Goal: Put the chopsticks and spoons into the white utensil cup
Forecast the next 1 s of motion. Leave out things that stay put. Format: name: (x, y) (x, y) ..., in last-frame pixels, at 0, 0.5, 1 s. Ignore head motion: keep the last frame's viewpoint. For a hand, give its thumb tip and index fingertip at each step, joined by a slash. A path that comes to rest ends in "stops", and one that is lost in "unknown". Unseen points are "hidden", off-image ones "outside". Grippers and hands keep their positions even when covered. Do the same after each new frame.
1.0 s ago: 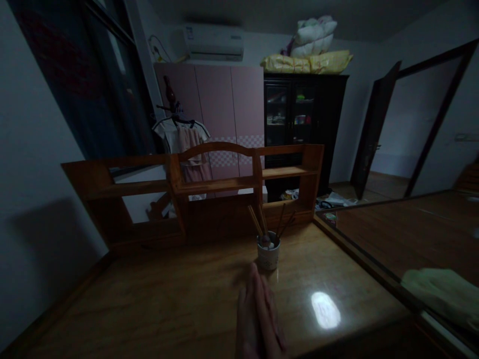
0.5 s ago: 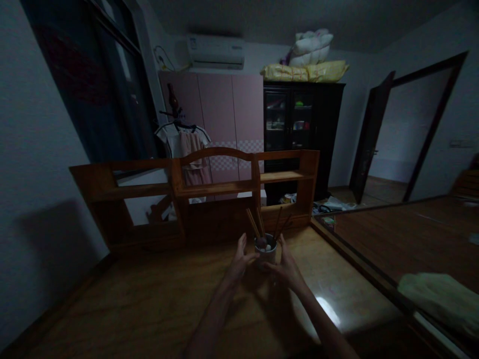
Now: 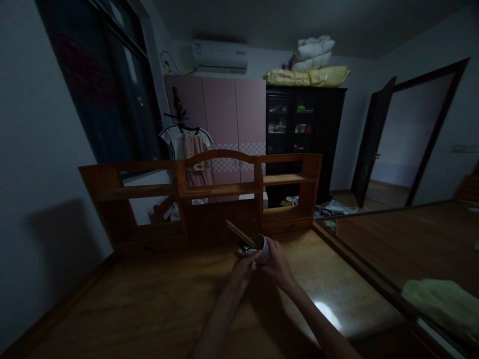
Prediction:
bunch of chopsticks and spoons: (244, 239) (230, 249) (218, 268)
left hand: (260, 252)/(254, 246) (244, 250)/(241, 241) (234, 256)/(236, 250)
right hand: (265, 263)/(263, 239) (267, 262)/(254, 235) (266, 254)/(246, 241)

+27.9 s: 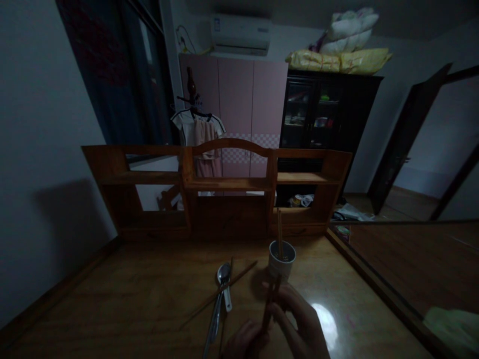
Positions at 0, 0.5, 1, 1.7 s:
right hand: (274, 307)/(269, 302) (275, 294)/(269, 291) (273, 292)/(265, 284) (273, 294)/(267, 297)

